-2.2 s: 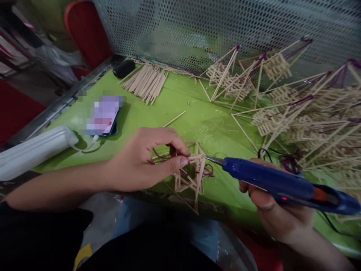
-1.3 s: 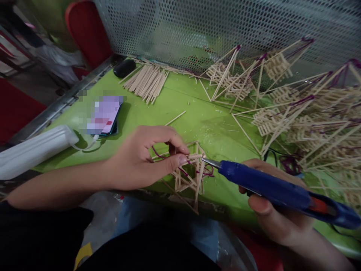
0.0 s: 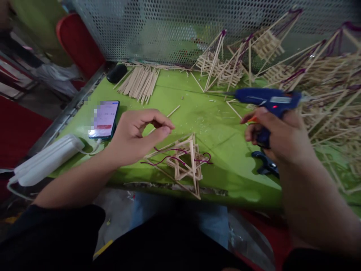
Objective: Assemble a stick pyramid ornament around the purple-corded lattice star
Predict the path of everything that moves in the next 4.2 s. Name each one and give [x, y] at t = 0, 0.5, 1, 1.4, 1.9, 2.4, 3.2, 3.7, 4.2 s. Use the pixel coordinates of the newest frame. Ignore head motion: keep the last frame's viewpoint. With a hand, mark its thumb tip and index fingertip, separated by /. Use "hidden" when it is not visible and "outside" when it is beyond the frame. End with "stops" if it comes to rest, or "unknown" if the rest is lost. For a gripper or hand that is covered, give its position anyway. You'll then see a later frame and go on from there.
blue hot glue gun: [268, 102] [239, 114] [225, 121] [211, 136] stops
stick star ornament with purple cords: [186, 160] [186, 160] [186, 160] [186, 163] [186, 164] [184, 170] [186, 173] [189, 186] [191, 178]
left hand: [169, 127]/[171, 129] [153, 146]/[164, 140] [150, 140]/[151, 142] [154, 137]/[153, 138] [155, 126]/[157, 129] [153, 118]/[153, 117] [147, 118]/[150, 113] [161, 130]/[156, 125] [182, 112]/[184, 117]

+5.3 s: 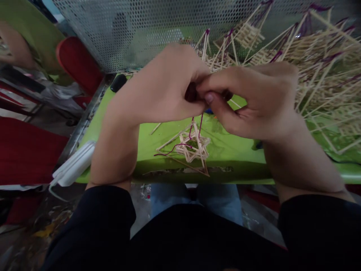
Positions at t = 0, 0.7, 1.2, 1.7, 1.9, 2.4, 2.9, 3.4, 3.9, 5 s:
stick star ornament with purple cords: [192, 145] [186, 146] [189, 144] [180, 138] [184, 140] [189, 145] [188, 141] [186, 150] [187, 146] [189, 142]
left hand: [206, 98]/[191, 106] [196, 97]/[189, 116] [195, 98]/[183, 115] [196, 95]/[183, 114] [192, 92]/[190, 114] [194, 98]/[194, 106] [198, 97]/[196, 105] [203, 96]/[198, 104] [217, 104]/[197, 101] [209, 88]/[199, 92]
right hand: [212, 92]/[197, 97] [161, 176]/[160, 165] [163, 172]/[165, 163] [171, 160]/[165, 159] [169, 165]/[170, 167] [166, 171]/[169, 172] [158, 172]/[157, 169] [193, 129]/[184, 133] [205, 89]/[196, 100] [188, 119]/[198, 112]

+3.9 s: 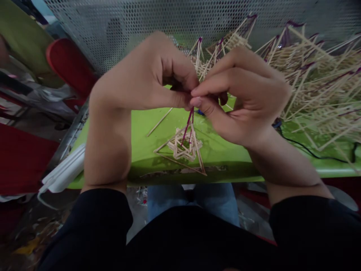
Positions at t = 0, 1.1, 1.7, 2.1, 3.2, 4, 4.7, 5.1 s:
stick star ornament with purple cords: [185, 145] [187, 141] [189, 140] [190, 140] [193, 140] [195, 139] [195, 139] [193, 136]
left hand: [211, 105]/[193, 102] [204, 91]/[195, 94] [206, 81]/[200, 86] [199, 82]/[202, 57] [198, 111]/[183, 109] [198, 118]/[191, 114] [201, 113]/[190, 110] [201, 107]/[189, 106]
right hand: [200, 91]/[192, 101] [185, 119]/[194, 113] [187, 114]/[192, 110] [191, 106]/[195, 109] [188, 113]/[203, 112] [185, 108]/[202, 117] [188, 104]/[213, 112] [195, 102]/[206, 104]

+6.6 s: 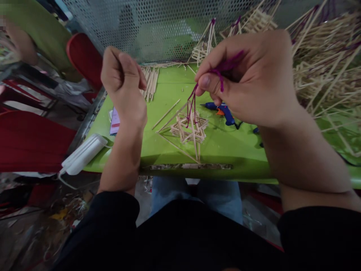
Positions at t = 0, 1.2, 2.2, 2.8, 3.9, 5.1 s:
stick star ornament with purple cords: [189, 129] [195, 129] [196, 129] [198, 125] [192, 124] [182, 123]
left hand: [124, 46]/[135, 74] [186, 88]/[185, 88] [182, 90]/[172, 95] [183, 98]/[181, 99] [187, 94]/[178, 102] [189, 202]/[187, 181]
right hand: [190, 86]/[202, 92] [195, 94]/[206, 93] [191, 92]/[206, 95] [193, 85]/[207, 89] [196, 84]/[206, 89] [197, 89]/[197, 84]

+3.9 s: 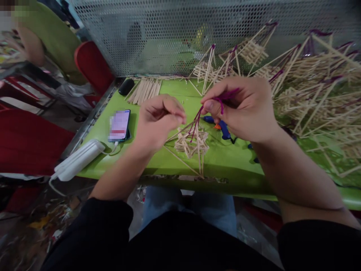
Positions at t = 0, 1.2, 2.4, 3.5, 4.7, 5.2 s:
stick star ornament with purple cords: [191, 142] [182, 139] [191, 140] [191, 138] [185, 138] [190, 131]
left hand: [187, 113]/[179, 119] [185, 220]/[184, 198] [197, 104]/[208, 103] [191, 111]/[198, 101] [187, 93]/[186, 87] [190, 96]/[196, 92]
right hand: [197, 107]/[205, 111] [197, 109]/[197, 107] [194, 99]/[204, 98] [187, 106]/[194, 116] [186, 107]/[193, 115] [188, 107]/[190, 113]

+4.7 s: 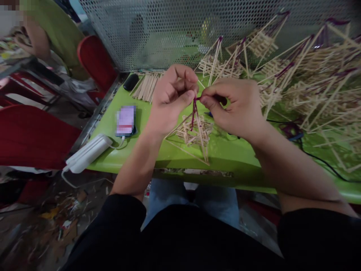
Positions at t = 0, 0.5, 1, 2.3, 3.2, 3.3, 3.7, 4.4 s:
stick star ornament with purple cords: [194, 131] [200, 124] [202, 119] [199, 108] [200, 110] [200, 110] [201, 113] [202, 113]
left hand: [198, 86]/[196, 80] [200, 89]/[207, 85] [196, 94]/[215, 80] [201, 77]/[191, 80] [198, 89]/[196, 81] [198, 87]/[191, 81] [198, 91]/[189, 81] [205, 84]/[184, 86]
right hand: [196, 100]/[203, 109] [198, 100]/[200, 106] [197, 98]/[199, 109] [204, 89]/[206, 98] [213, 70]/[206, 85] [209, 75]/[203, 84] [206, 91]/[205, 93] [207, 85]/[202, 82]

